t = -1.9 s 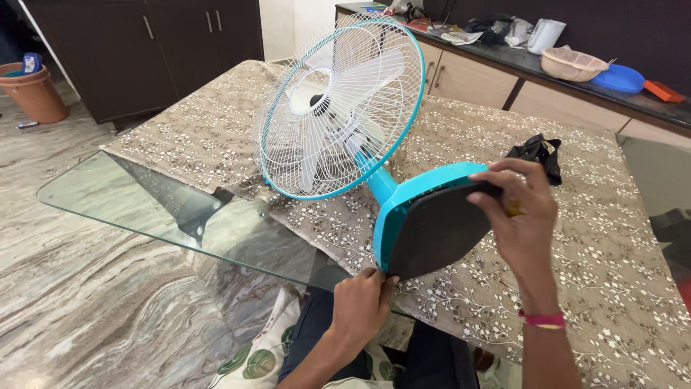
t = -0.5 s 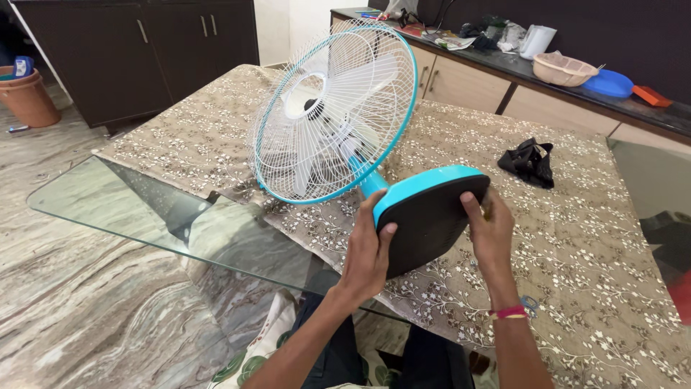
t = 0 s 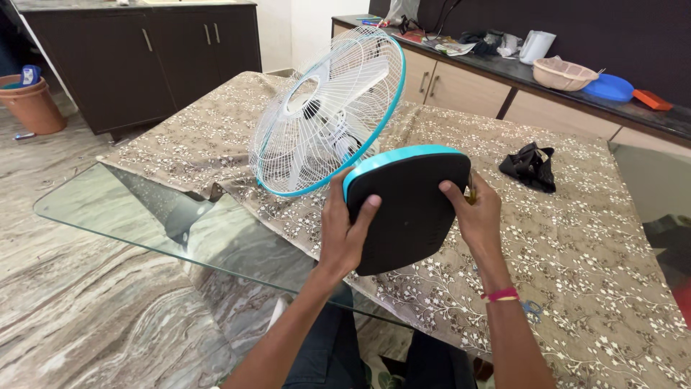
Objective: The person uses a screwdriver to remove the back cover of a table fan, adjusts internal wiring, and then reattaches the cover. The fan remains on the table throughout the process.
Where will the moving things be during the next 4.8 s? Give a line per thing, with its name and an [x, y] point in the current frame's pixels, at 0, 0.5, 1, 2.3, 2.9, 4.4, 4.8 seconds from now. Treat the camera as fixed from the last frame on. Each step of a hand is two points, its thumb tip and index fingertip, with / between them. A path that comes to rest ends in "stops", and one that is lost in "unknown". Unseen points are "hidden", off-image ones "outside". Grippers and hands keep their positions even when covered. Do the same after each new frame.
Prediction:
yellow-handled screwdriver: [471, 193] [472, 211] [482, 201] [451, 247] [466, 238] [458, 257] [463, 256]
left hand: [376, 195]/[354, 167] [386, 203]/[361, 174] [387, 205]/[362, 179] [327, 197]/[306, 186] [351, 248]/[318, 226] [359, 176]/[344, 177] [381, 236]/[351, 211]
right hand: [442, 182]/[450, 175] [468, 179]/[461, 191] [452, 184]/[461, 166] [439, 218]/[441, 201] [446, 208]/[455, 185] [434, 231]/[431, 226] [444, 220]/[441, 226]

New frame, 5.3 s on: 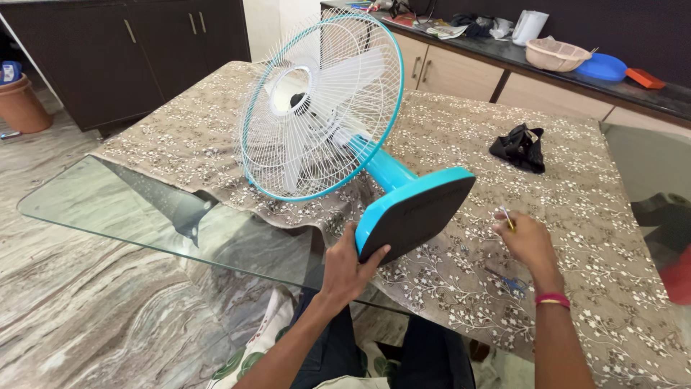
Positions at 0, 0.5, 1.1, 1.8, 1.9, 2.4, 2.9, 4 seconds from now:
yellow-handled screwdriver: [512, 225] hidden hidden [516, 260] stops
left hand: [388, 246]/[360, 228] [386, 240]/[367, 214] [386, 233]/[382, 205] [391, 233]/[382, 207] [390, 234]/[382, 206] [390, 235]/[380, 206] [388, 237]/[384, 205] [392, 233]/[383, 211]
right hand: [496, 226]/[497, 219] [496, 255]/[495, 249] [493, 260]/[498, 259] [406, 238]/[412, 232] [401, 234]/[409, 228] [398, 233]/[403, 226] [398, 230]/[405, 228] [528, 269]/[535, 265]

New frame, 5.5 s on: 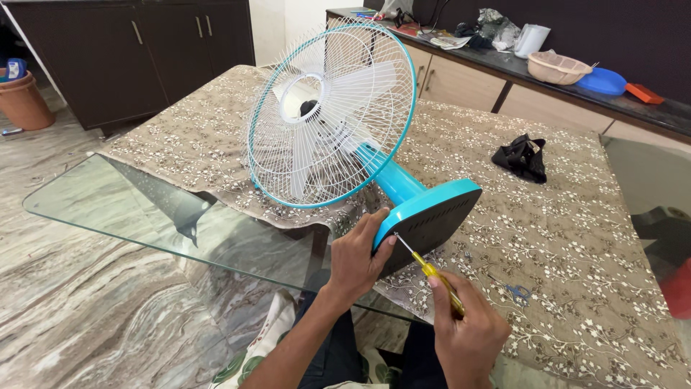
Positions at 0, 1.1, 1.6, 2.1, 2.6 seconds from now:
right hand: [434, 277]/[441, 270] [424, 271]/[435, 270] [422, 272]/[433, 271] [419, 272]/[431, 265] [412, 269]/[426, 263]

